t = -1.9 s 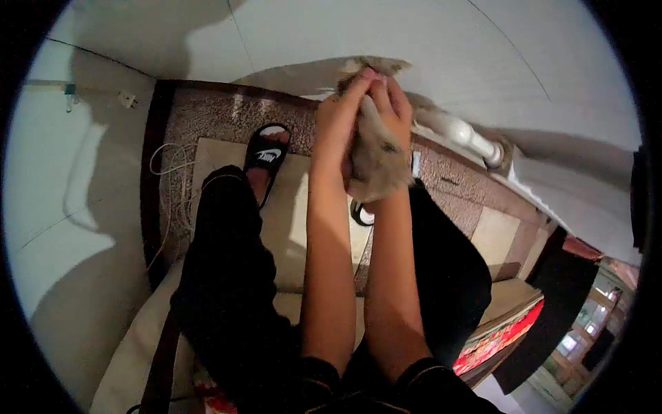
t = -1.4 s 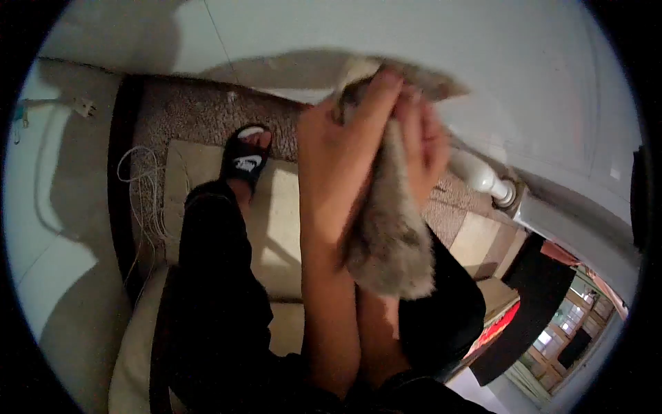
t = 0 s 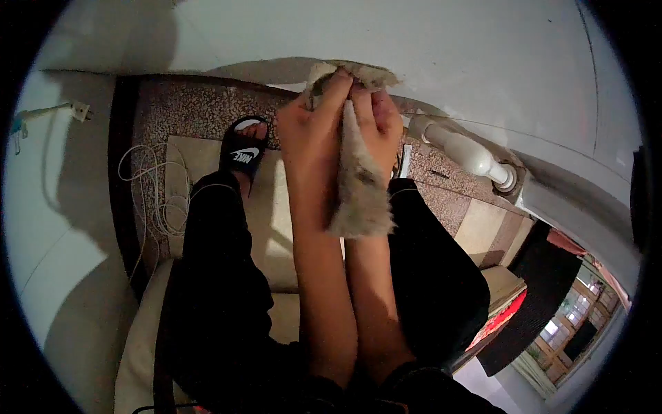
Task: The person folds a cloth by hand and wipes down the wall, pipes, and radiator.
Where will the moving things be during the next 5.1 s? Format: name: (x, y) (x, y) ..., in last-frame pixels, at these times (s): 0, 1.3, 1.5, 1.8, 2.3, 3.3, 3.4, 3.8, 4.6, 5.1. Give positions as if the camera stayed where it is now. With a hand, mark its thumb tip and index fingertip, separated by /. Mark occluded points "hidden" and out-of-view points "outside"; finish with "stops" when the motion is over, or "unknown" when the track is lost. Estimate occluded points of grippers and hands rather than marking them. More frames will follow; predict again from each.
beige cleaning cloth: (359, 155) (474, 213) (422, 179) (496, 219) (249, 151) (368, 100) (317, 80) (558, 282) hidden hidden
left hand: (361, 66)/(366, 80) (435, 83)/(431, 103) (430, 99)/(433, 111) (518, 127)/(497, 128) (355, 57)/(383, 59) (267, 136)/(263, 122) (291, 129)/(291, 114) (470, 213)/(474, 142) unknown
right hand: (366, 83)/(353, 84) (489, 107)/(471, 86) (446, 109)/(426, 104) (536, 138)/(518, 125) (282, 60)/(298, 73) (246, 90)/(224, 76) (200, 114)/(173, 98) (593, 324)/(614, 284) unknown

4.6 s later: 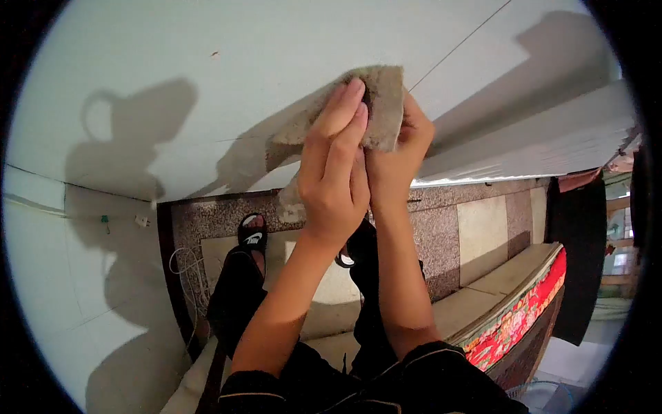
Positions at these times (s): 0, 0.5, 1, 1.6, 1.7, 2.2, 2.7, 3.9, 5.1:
beige cleaning cloth: (375, 112) (377, 106) (331, 115) (243, 68) (252, 95) (239, 70) (250, 77) (228, 69) (236, 155)
left hand: (353, 139)/(365, 107) (347, 135)/(360, 106) (311, 145)/(316, 118) (213, 120)/(208, 89) (225, 131)/(221, 103) (218, 132)/(217, 104) (221, 130)/(215, 87) (208, 125)/(202, 86) (173, 179)/(167, 170)
right hand: (364, 105)/(369, 93) (363, 110)/(364, 102) (323, 105)/(328, 110) (251, 83)/(262, 85) (252, 93)/(258, 91) (227, 86)/(233, 74) (265, 86)/(267, 64) (245, 79)/(257, 59) (171, 190)/(160, 185)

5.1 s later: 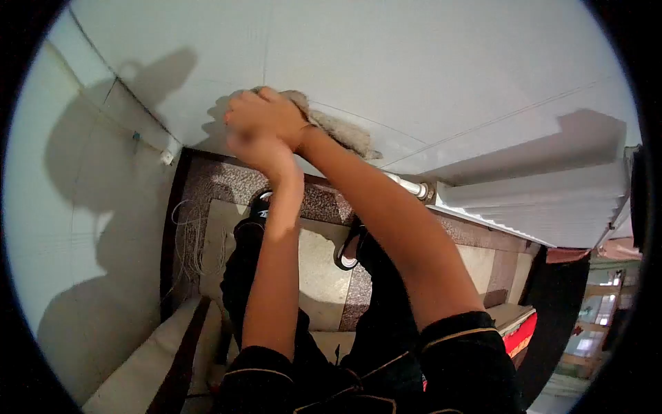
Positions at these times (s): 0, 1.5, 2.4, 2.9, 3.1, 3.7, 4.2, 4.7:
beige cleaning cloth: (321, 124) outside (335, 185) (311, 175) (312, 168) (313, 165) (317, 165) (317, 171)
left hand: (255, 120)/(246, 111) (445, 74)/(482, 38) (306, 171)/(317, 169) (306, 160)/(307, 163) (308, 161)/(310, 162) (311, 161)/(311, 162) stops
right hand: (240, 131)/(232, 121) (312, 271)/(317, 268) (353, 212)/(356, 214) (311, 168)/(310, 170) (312, 169)/(312, 168) (314, 166)/(309, 164) (315, 167)/(310, 166) (315, 171)/(313, 173)

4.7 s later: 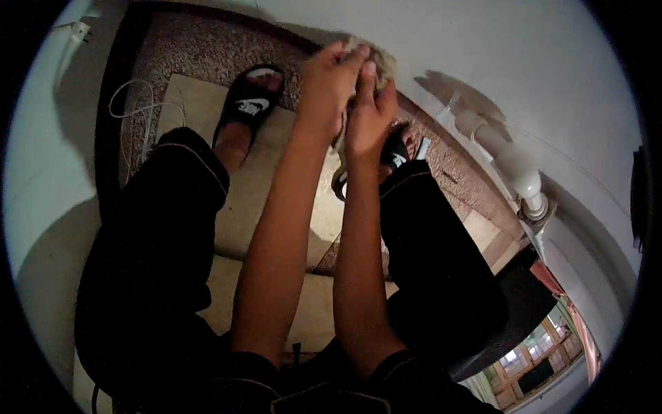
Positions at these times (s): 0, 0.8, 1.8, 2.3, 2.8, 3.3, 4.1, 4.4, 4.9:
beige cleaning cloth: (370, 67) outside (334, 111) (417, 8) (307, 37) (305, 25) (387, 107) (400, 96) (407, 83)
left hand: (366, 49)/(359, 50) outside (322, 76)/(324, 73) (390, 42)/(403, 27) (284, 66)/(315, 60) (298, 45)/(307, 58) (397, 110)/(390, 108) (412, 94)/(402, 102) (421, 90)/(409, 96)
right hand: (368, 66)/(360, 67) outside/(326, 19) (331, 104)/(350, 103) (357, 34)/outside (286, 60)/(272, 42) (286, 49)/(261, 36) (408, 121)/(398, 113) (417, 103)/(412, 95) (426, 100)/(429, 95)

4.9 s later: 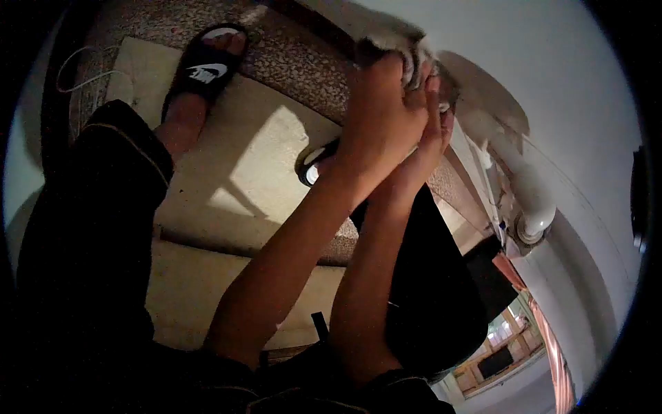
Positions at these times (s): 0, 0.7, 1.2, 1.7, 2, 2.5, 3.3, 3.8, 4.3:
beige cleaning cloth: (409, 62) (396, 62) (408, 63) (458, 64) (377, 54) (382, 59) (320, 12) outside outside
left hand: (428, 73)/(407, 77) (414, 71)/(393, 56) (434, 86)/(408, 62) (455, 95)/(450, 83) (385, 58)/(379, 65) (399, 76)/(387, 62) (342, 20)/(326, 20) outside outside
right hand: (430, 87)/(431, 81) (412, 73)/(399, 56) (425, 93)/(408, 71) (427, 84)/(412, 71) (392, 64)/(385, 62) (335, 42)/(330, 28) (347, 19)/(331, 12) outside outside

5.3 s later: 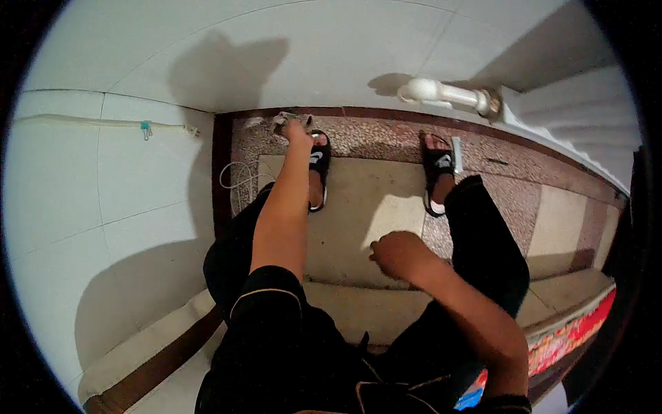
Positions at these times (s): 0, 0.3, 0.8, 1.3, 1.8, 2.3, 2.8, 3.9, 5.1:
beige cleaning cloth: (292, 123) (305, 108) (289, 103) (303, 65) (351, 107) (359, 168) (385, 263) (470, 149) (495, 134)
left hand: (294, 117)/(293, 119) (304, 96)/(297, 95) (304, 89)/(279, 87) (311, 86)/(319, 63) (344, 115)/(368, 106) (348, 170)/(361, 157) (389, 270)/(373, 244) (463, 102)/(480, 77) (491, 104)/(477, 69)
right hand: (379, 262)/(387, 256) (379, 241)/(384, 240) (380, 264)/(381, 260) (369, 250)/(369, 249) (394, 266)/(395, 265) (377, 212)/(398, 163) (386, 302)/(409, 243) (477, 146)/(473, 147) (508, 140)/(512, 138)

